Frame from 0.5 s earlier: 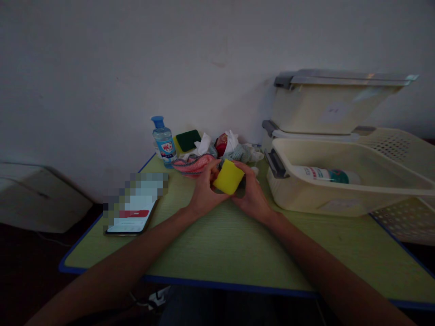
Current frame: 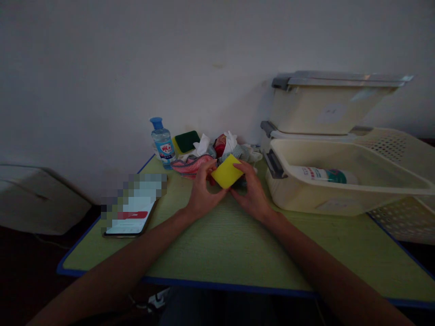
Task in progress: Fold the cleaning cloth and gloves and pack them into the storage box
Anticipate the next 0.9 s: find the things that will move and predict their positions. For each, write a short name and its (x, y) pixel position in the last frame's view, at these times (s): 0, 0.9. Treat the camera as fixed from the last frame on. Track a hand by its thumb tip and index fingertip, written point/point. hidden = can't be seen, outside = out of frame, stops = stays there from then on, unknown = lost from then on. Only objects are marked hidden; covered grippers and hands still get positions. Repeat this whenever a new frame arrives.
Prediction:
yellow sponge: (227, 172) (277, 154)
left hand: (226, 186)/(217, 162) (249, 193)/(254, 164)
right hand: (233, 188)/(231, 164) (287, 163)/(280, 155)

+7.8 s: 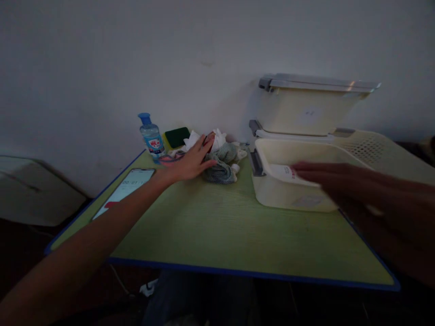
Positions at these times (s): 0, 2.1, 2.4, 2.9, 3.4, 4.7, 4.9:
gray-green textured cleaning cloth: (222, 165) (196, 207) (198, 181) (201, 189) (208, 203) (206, 221) (206, 222)
pink cloth with gray trim: (171, 158) (171, 158) (212, 132) (235, 134) stops
right hand: (302, 198)/(266, 184) (197, 211)/(196, 210) (200, 205)/(198, 202) (201, 204)/(200, 198) (216, 188)/(208, 170) (219, 195)/(202, 174) (221, 197)/(203, 177)

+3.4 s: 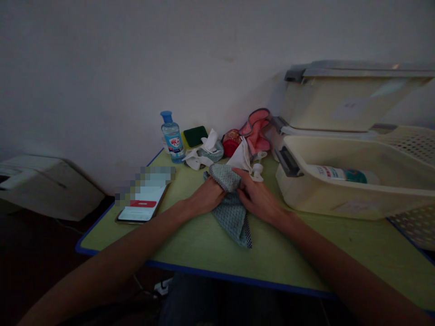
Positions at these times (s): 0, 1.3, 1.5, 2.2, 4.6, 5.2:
gray-green textured cleaning cloth: (231, 205) (232, 224) (231, 225) (223, 209) (234, 174) (228, 207)
left hand: (228, 187)/(237, 183) (234, 198)/(235, 199) (233, 198)/(236, 198) (210, 171)/(217, 171) (164, 108)/(166, 114) unknown
right hand: (240, 189)/(231, 170) (247, 196)/(229, 174) (247, 199)/(228, 177) (248, 193)/(233, 177) (343, 115)/(322, 132) unknown

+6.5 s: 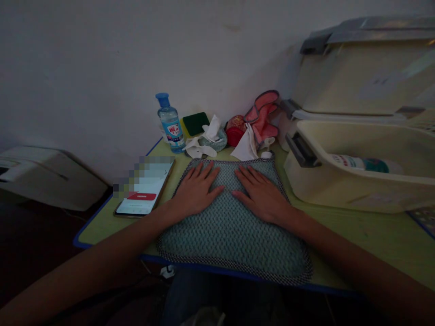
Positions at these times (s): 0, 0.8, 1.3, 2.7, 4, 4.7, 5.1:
gray-green textured cleaning cloth: (230, 217) (232, 209) (232, 222) (232, 225) (232, 245) (238, 224) (238, 225)
left hand: (224, 186)/(218, 168) (220, 183)/(215, 165) (236, 206)/(233, 178) (200, 262)/(220, 222) (171, 264)/(179, 260) (201, 216)/(197, 213) (198, 224)/(204, 219)
right hand: (231, 190)/(235, 171) (244, 176)/(251, 161) (237, 192)/(228, 170) (263, 258)/(248, 216) (306, 297)/(280, 296) (281, 201)/(283, 211) (280, 199)/(283, 209)

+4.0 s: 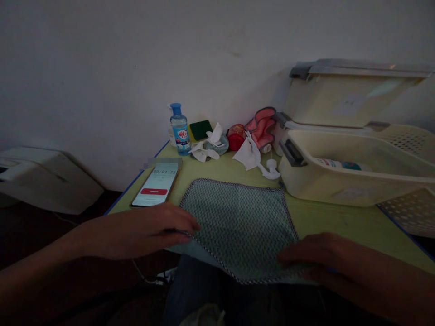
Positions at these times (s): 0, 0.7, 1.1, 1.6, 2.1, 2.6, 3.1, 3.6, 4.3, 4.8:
gray-green textured cleaning cloth: (238, 228) (241, 215) (241, 215) (240, 216) (240, 213) (240, 210) (238, 208) stops
left hand: (193, 236)/(195, 239) (210, 207)/(205, 206) (208, 213)/(212, 210) (208, 188)/(210, 184) (205, 187)/(203, 190) (205, 182)/(204, 183) (206, 179)/(205, 179) (203, 179)/(204, 177) (194, 183)/(207, 163) (200, 180)/(213, 169)
right hand: (296, 262)/(276, 265) (277, 195)/(278, 204) (275, 193)/(278, 202) (275, 204)/(270, 204) (276, 197)/(276, 202) (274, 189)/(273, 193) (276, 188)/(268, 188) (275, 189)/(266, 186) (273, 188)/(266, 189) (280, 191)/(263, 187)

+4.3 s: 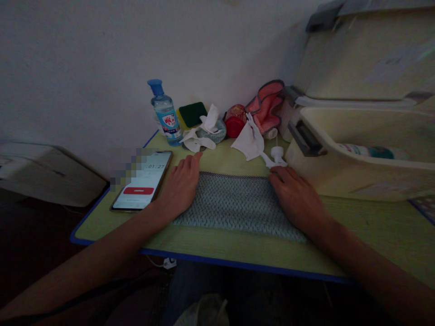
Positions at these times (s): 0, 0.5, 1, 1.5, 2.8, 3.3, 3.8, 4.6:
left hand: (185, 178)/(200, 155) (191, 175)/(207, 161) (237, 209)/(238, 184) (219, 209)/(214, 177) (195, 176)/(200, 165) (195, 182)/(196, 176) (196, 183)/(196, 173) (198, 175)/(200, 173)
right hand: (279, 182)/(270, 182) (287, 186)/(267, 181) (239, 210)/(236, 185) (243, 215)/(246, 184) (274, 191)/(259, 175) (253, 186)/(243, 166) (254, 186)/(254, 179) (265, 181)/(263, 177)

